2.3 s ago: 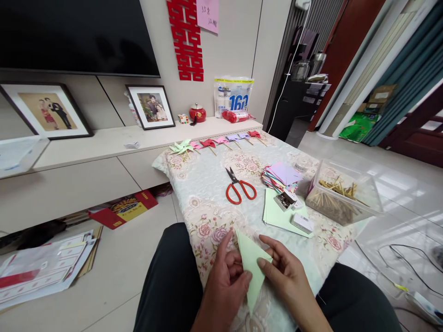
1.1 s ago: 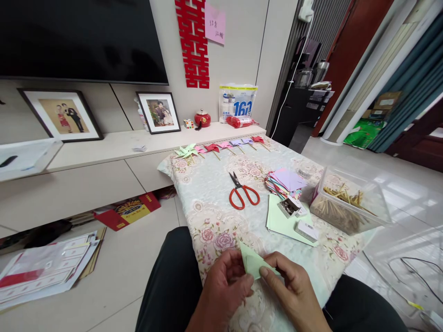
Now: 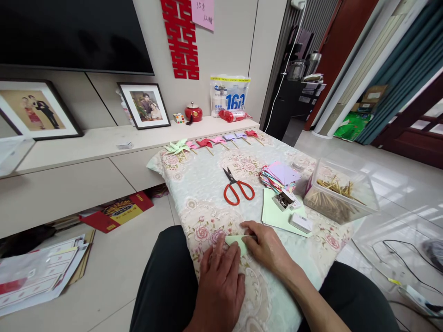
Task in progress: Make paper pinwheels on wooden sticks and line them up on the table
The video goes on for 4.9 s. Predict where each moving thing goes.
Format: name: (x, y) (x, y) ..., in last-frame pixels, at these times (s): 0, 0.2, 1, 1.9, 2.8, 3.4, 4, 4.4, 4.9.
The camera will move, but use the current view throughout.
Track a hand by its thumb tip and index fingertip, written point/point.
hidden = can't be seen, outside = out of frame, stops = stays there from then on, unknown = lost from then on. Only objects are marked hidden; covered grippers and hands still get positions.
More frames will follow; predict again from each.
left hand: (241, 271)/(245, 251) (240, 270)/(244, 251) (236, 270)/(238, 249) (233, 278)/(238, 249) (231, 284)/(240, 254) (235, 278)/(233, 249) (226, 258)/(232, 248) (232, 244)/(234, 246) (244, 249)/(240, 244)
right hand: (248, 236)/(240, 226) (255, 237)/(247, 227) (254, 271)/(244, 249) (254, 268)/(247, 245) (256, 236)/(248, 234) (251, 244)/(246, 239) (258, 242)/(251, 246) (259, 240)/(250, 237) (258, 254)/(249, 256)

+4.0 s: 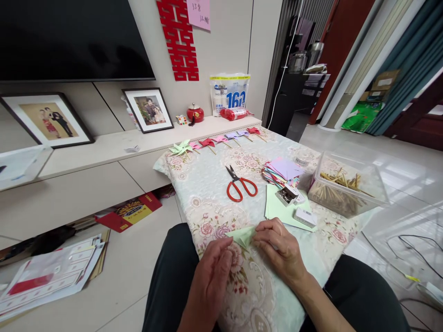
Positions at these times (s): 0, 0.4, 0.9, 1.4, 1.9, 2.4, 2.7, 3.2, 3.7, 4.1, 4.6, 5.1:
light green paper square: (242, 237) (243, 237) (245, 235) (242, 233) (242, 230) (238, 230) (238, 226) (249, 230) (255, 239) (259, 234) (260, 231) (260, 228)
left hand: (228, 251)/(234, 243) (234, 238)/(237, 241) (246, 243)/(243, 238) (252, 247)/(234, 222) (246, 240)/(243, 225) (235, 231)/(237, 224) (236, 223)/(241, 218) (246, 231)/(243, 221) (248, 233)/(254, 232) (247, 231)/(256, 232) (269, 228)/(269, 219) (267, 225)/(265, 220)
right hand: (260, 236)/(253, 241) (261, 235)/(252, 232) (260, 248)/(251, 249) (257, 251)/(250, 253) (257, 251)/(246, 252) (256, 246)/(246, 232) (266, 244)/(258, 224) (269, 229)/(268, 209) (265, 233)/(267, 209) (269, 227)/(271, 207) (269, 225)/(273, 206) (270, 224)/(275, 206)

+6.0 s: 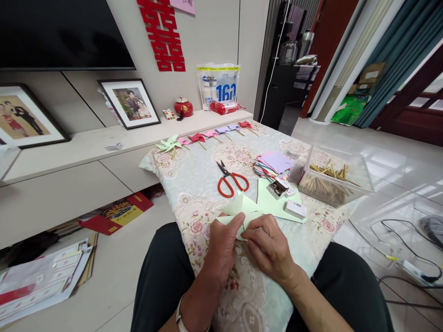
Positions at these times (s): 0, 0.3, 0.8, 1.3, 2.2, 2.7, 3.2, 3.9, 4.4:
light green paper square: (243, 214) (244, 217) (242, 216) (244, 220) (245, 223) (246, 223) (246, 224) (249, 230) (251, 231)
left hand: (249, 214)/(246, 215) (248, 220)/(247, 225) (245, 221)/(248, 228) (247, 224)/(249, 231) (244, 225)/(246, 238) (245, 226)/(248, 241) (258, 231)/(257, 227) (248, 229)/(247, 231) (249, 233)/(251, 224)
right hand: (251, 237)/(243, 238) (253, 234)/(249, 240) (251, 234)/(250, 239) (253, 230)/(252, 236) (253, 228)/(255, 235) (254, 227)/(255, 234) (254, 227)/(257, 233) (261, 226)/(258, 199) (255, 229)/(256, 201)

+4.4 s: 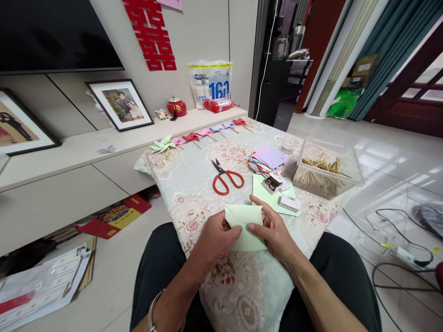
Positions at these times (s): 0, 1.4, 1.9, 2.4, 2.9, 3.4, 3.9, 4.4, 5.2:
light green paper square: (245, 227) (245, 224) (247, 225) (232, 217) (229, 216) (234, 218) (236, 219) stops
left hand: (243, 229)/(245, 220) (245, 220)/(247, 214) (250, 224)/(250, 216) (234, 215)/(236, 210) (231, 214)/(233, 210) (236, 220)/(237, 218) (237, 224)/(239, 223) (241, 226)/(242, 224) (238, 226)/(239, 227)
right hand: (249, 224)/(250, 197) (251, 221)/(254, 195) (248, 223)/(254, 195) (253, 222)/(248, 218) (247, 228)/(237, 226) (243, 234)/(239, 236) (243, 232)/(246, 238) (243, 229)/(247, 237) (246, 227)/(248, 232)

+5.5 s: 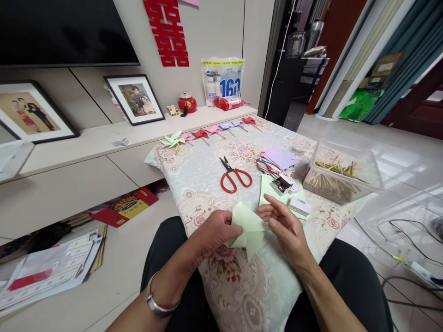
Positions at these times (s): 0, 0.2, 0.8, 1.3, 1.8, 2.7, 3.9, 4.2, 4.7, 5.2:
light green paper square: (248, 230) (251, 229) (257, 228) (260, 225) (258, 223) (238, 220) (245, 224) stops
left hand: (243, 233)/(247, 232) (242, 235)/(247, 237) (247, 230)/(243, 231) (252, 216)/(254, 217) (261, 225)/(258, 223) (242, 218)/(244, 213) (247, 226)/(247, 226) (249, 226)/(249, 226) (250, 228)/(250, 228) (246, 228)/(247, 229)
right hand: (269, 220)/(266, 198) (254, 231)/(252, 201) (253, 230)/(254, 200) (258, 225)/(261, 195) (257, 223)/(263, 196) (255, 231)/(245, 231) (251, 230)/(256, 239) stops

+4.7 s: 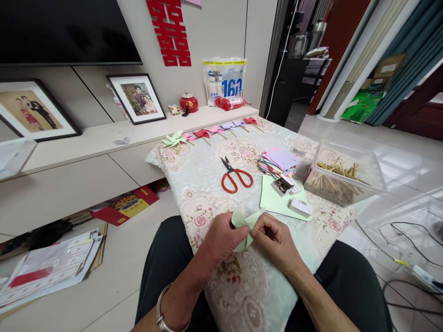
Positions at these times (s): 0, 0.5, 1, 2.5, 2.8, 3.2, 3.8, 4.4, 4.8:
light green paper square: (246, 227) (247, 227) (247, 232) (256, 226) (256, 223) (251, 227) (242, 225) stops
left hand: (250, 229)/(250, 229) (246, 229)/(247, 230) (243, 237)/(239, 237) (258, 234)/(254, 223) (260, 230)/(258, 226) (252, 226)/(252, 226) (242, 222)/(245, 218) (238, 222)/(240, 221) (240, 225)/(241, 225)
right hand: (252, 230)/(258, 239) (253, 228)/(259, 238) (259, 234)/(257, 201) (258, 226)/(262, 197) (258, 225)/(263, 197) (254, 228)/(255, 204) (259, 227)/(256, 213) (255, 234)/(244, 237) (254, 237)/(247, 242)

